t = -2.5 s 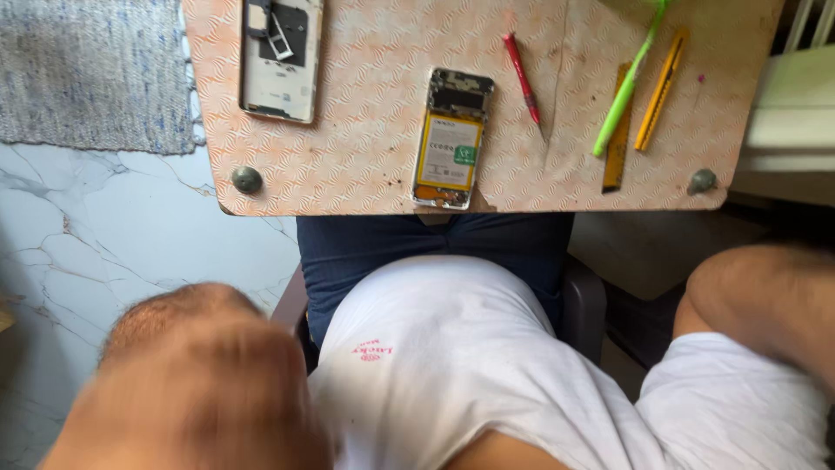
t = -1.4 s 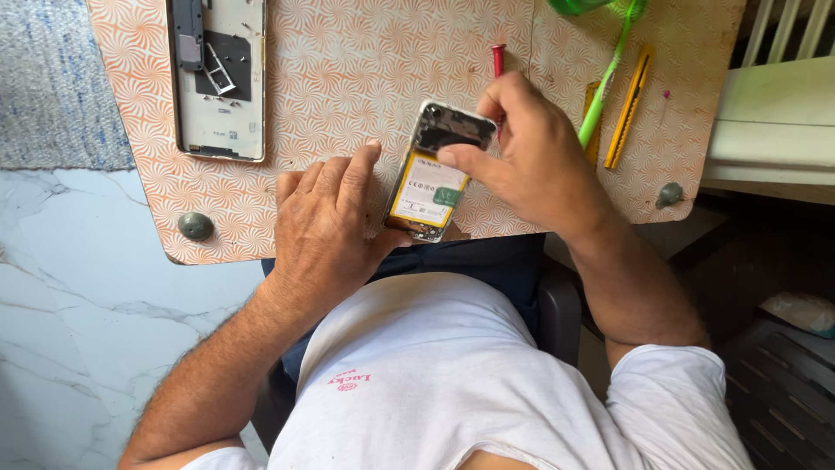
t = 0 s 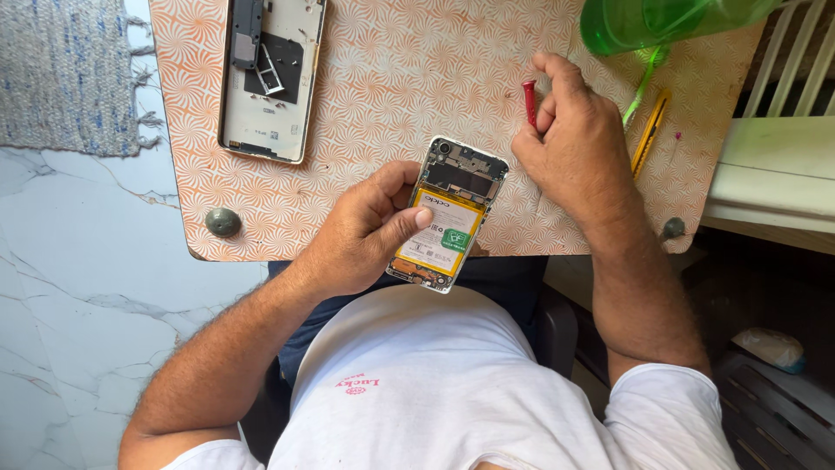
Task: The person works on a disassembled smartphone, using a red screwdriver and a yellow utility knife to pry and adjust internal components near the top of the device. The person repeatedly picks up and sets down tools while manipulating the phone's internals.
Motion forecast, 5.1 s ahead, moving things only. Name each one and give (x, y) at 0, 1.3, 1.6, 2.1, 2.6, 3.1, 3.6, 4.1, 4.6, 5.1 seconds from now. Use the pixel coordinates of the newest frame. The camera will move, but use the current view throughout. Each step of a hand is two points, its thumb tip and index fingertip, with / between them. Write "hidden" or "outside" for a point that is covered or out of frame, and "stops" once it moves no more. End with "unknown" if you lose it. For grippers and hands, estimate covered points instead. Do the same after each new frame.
opened smartphone with exposed battery: (447, 215) (468, 226) (466, 231) (468, 231) (473, 234) (476, 235) (476, 236) (477, 241) (481, 262) (500, 280)
red screwdriver: (531, 107) (551, 120) (564, 114) (618, 144) stops
small black internal cover plate: (470, 158) (489, 170) (487, 176) (485, 177) (489, 180) (491, 182) (492, 187) (494, 191) (505, 210) (529, 238)
left hand: (428, 215)/(441, 181) (452, 226)/(461, 194) (453, 234)/(459, 203) (462, 237)/(462, 207) (462, 240)/(465, 207) (463, 243)/(467, 206) (464, 242)/(468, 211) (465, 244)/(469, 214) (467, 260)/(476, 225) (484, 279)/(497, 249)
right hand: (525, 126)/(539, 59) (548, 137)/(554, 91) (529, 170)/(543, 142) (512, 194)/(524, 178) (520, 195)/(531, 183) (519, 203)/(532, 183) (522, 206)/(536, 188) (525, 212)/(538, 197) (537, 228)/(547, 209) (557, 263)/(572, 237)

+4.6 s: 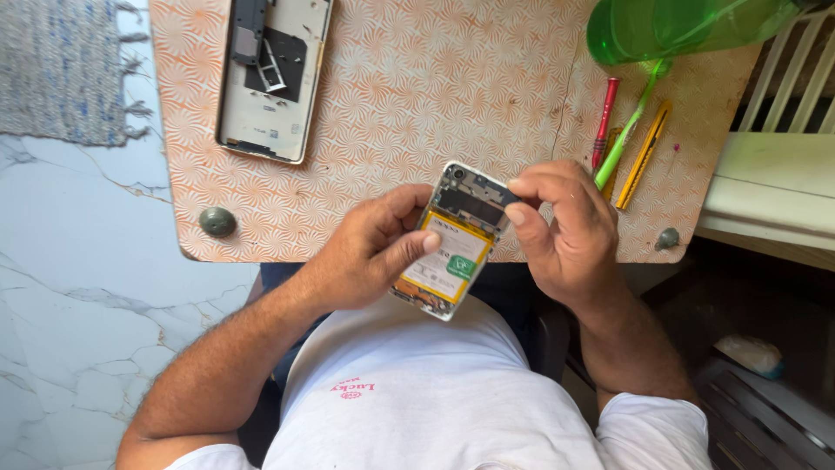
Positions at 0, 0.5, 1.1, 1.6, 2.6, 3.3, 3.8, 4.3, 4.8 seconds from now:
opened smartphone with exposed battery: (451, 242) (470, 261) (467, 263) (438, 210) (427, 198) (434, 178) (435, 167) (439, 163) (426, 200)
yellow utility knife: (643, 155) (643, 155) (643, 155) (643, 155) (688, 168) (527, 137) (519, 144) (528, 134) (602, 173)
small black internal cover plate: (479, 187) (502, 216) (499, 222) (455, 152) (443, 140) (444, 127) (451, 132) (454, 134) (456, 151)
left hand: (435, 238)/(448, 202) (451, 258)/(469, 228) (448, 263)/(464, 233) (424, 210)/(418, 180) (413, 187)/(395, 163) (455, 220)/(412, 136) (444, 205)/(406, 112) (439, 199)/(406, 138) (435, 196)/(411, 158)
right hand: (510, 203)/(521, 184) (530, 243)/(547, 216) (526, 252)/(542, 228) (524, 174)/(541, 148) (670, 183)/(697, 153) (528, 159)/(545, 82) (519, 160)/(508, 155) (535, 149)/(518, 162) (564, 191)/(575, 132)

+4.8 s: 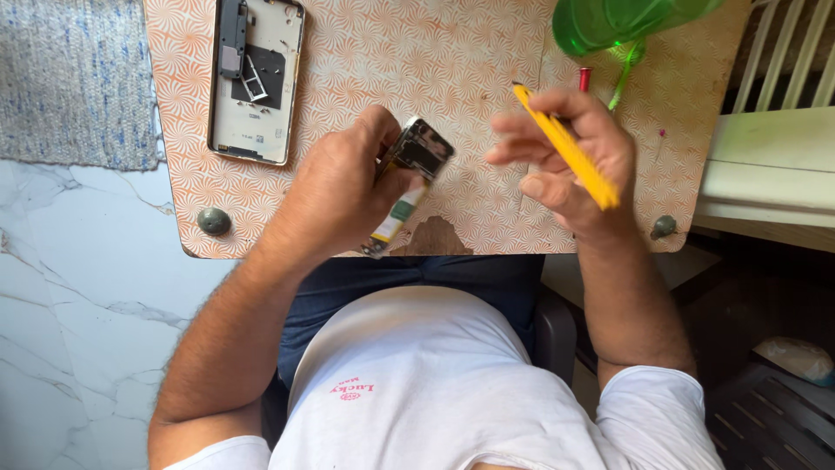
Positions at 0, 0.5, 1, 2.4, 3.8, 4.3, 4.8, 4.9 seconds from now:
opened smartphone with exposed battery: (407, 187) (417, 208) (417, 210) (416, 211) (421, 215) (425, 216) (426, 226) (425, 226)
yellow utility knife: (565, 146) (541, 185) (539, 174) (534, 164) (570, 204) (559, 174) (557, 183) (557, 184)
small black internal cover plate: (432, 138) (451, 165) (450, 172) (447, 166) (447, 168) (450, 167) (449, 179) (449, 179)
left hand: (415, 182)/(390, 148) (414, 187)/(430, 155) (418, 194)/(427, 162) (422, 189)/(421, 156) (417, 191)/(428, 162) (425, 194)/(429, 155) (433, 200)/(440, 153) (432, 201)/(439, 152)
right hand: (530, 166)/(536, 109) (505, 179)/(503, 153) (501, 167)/(504, 148) (499, 165)/(499, 149) (532, 192)/(535, 184) (539, 175)/(532, 163) (536, 187)/(529, 168) (536, 189)/(529, 170)

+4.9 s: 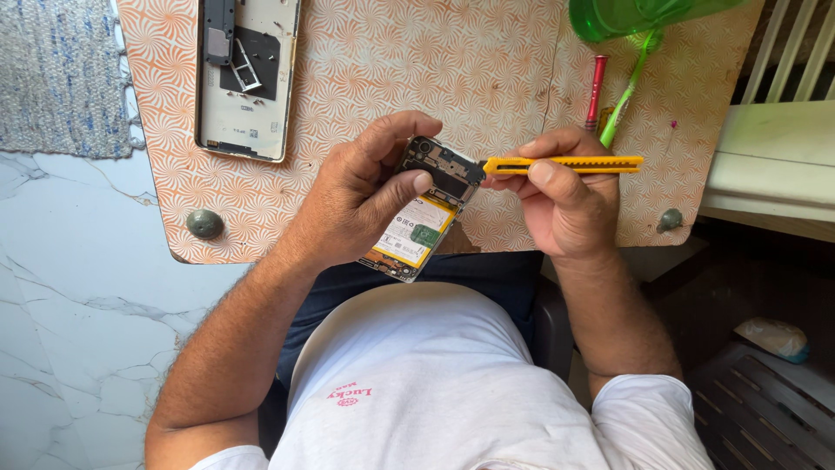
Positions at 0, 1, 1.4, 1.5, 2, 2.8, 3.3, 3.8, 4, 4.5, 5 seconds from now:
opened smartphone with exposed battery: (421, 210) (419, 217) (418, 220) (417, 222) (415, 221) (417, 226) (421, 225) (429, 239) (428, 238) (428, 237) (427, 228)
yellow utility knife: (564, 164) (570, 184) (571, 187) (572, 187) (570, 186) (571, 192) (574, 196) (508, 128) (512, 118) (469, 116) (469, 116)
small black internal cover plate: (447, 158) (454, 172) (455, 174) (455, 174) (454, 174) (459, 178) (461, 181) (465, 185) (466, 186) (467, 190) (459, 174)
left hand: (429, 182)/(436, 128) (426, 195)/(432, 151) (429, 198)/(433, 158) (430, 197)/(433, 159) (426, 195)/(431, 157) (422, 192)/(437, 159) (424, 190)/(438, 162) (431, 208)/(447, 177) (431, 207)/(447, 175) (430, 206)/(445, 172) (433, 202)/(440, 163)
right hand: (541, 170)/(533, 149) (555, 189)/(546, 174) (554, 192)/(546, 178) (555, 192)/(547, 178) (554, 190)/(545, 178) (557, 196)/(546, 182) (561, 200)/(553, 185) (505, 124)/(490, 108) (505, 119)/(491, 100) (491, 187)/(493, 163) (483, 190)/(491, 173)

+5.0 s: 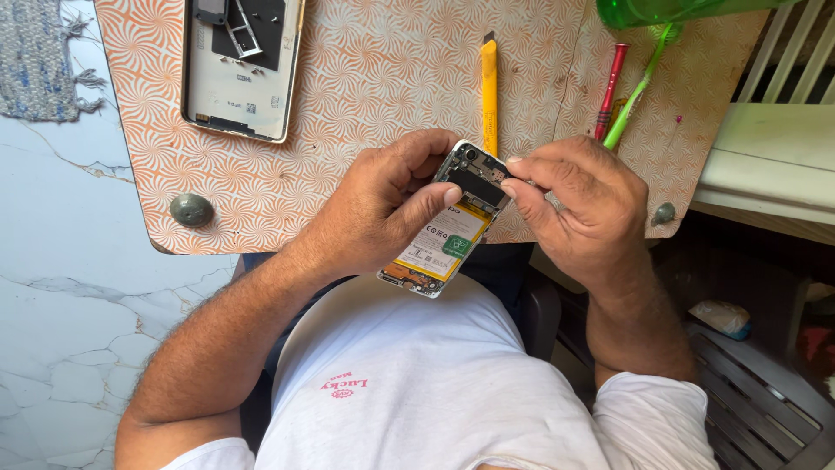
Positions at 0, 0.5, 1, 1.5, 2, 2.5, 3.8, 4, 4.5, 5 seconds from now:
opened smartphone with exposed battery: (446, 221) (449, 221) (456, 210) (459, 210) (510, 244) (541, 265) (582, 280) (579, 279) (562, 272) (548, 269)
small black internal cover plate: (484, 164) (488, 170) (481, 160) (477, 162) (545, 201) (578, 231) (625, 259) (622, 256) (591, 242) (564, 230)
left hand: (456, 194)/(462, 152) (448, 188)/(462, 142) (456, 189)/(462, 142) (453, 186)/(462, 141) (504, 224)/(523, 177) (538, 242)/(561, 201) (585, 264)/(604, 239) (584, 261)/(601, 233) (565, 252)/(579, 221) (545, 246)/(557, 215)
right hand: (506, 182)/(519, 165) (512, 212)/(524, 174) (508, 188)/(524, 159) (506, 186)/(522, 162) (578, 239)/(599, 218) (612, 266)/(633, 239) (659, 293)/(683, 269) (655, 290)/(677, 267) (634, 275)/(651, 252) (617, 271)/(632, 247)

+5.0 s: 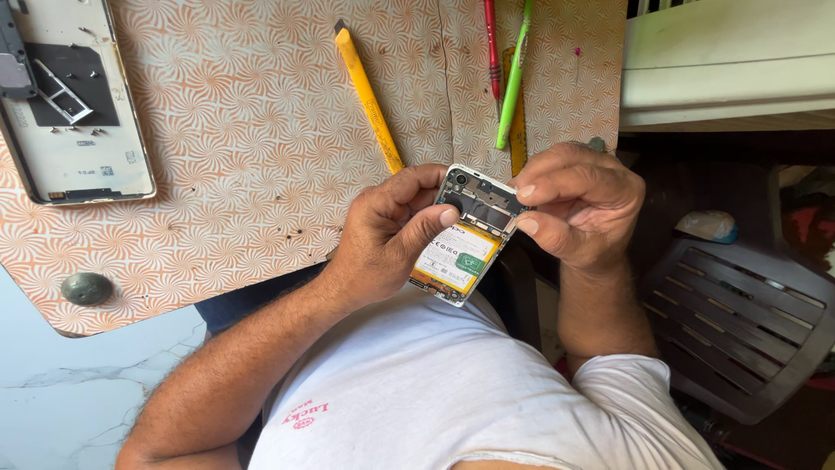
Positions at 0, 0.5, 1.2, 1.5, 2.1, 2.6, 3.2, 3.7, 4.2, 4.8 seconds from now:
opened smartphone with exposed battery: (466, 236) (456, 231) (345, 192) (349, 195) (329, 179) (323, 171) (315, 177) (332, 168) (334, 162) (341, 150)
yellow utility knife: (369, 101) (369, 101) (369, 101) (369, 101) (369, 101) (369, 101) (369, 101) (408, 67) (400, 32) (429, 85)
small black internal cover plate: (485, 191) (466, 196) (345, 127) (345, 140) (346, 75) (118, 29) (75, 49) (75, 49) (75, 49) hidden
left hand: (452, 216)/(462, 181) (445, 217)/(442, 181) (324, 165)/(306, 140) (331, 171)/(314, 138) (323, 145)/(290, 114) (308, 132)/(271, 114) (316, 226)/(289, 189) (335, 253)/(316, 197) (343, 247)/(316, 210) (341, 240)/(303, 236)
right hand: (524, 220)/(532, 193) (512, 217)/(520, 192) (376, 148)/(375, 121) (364, 148)/(373, 137) (380, 97)/(378, 68) outside (297, 48)/(299, 30) (408, 88)/(404, 36) (364, 124)/(354, 77) (407, 102)/(408, 58)

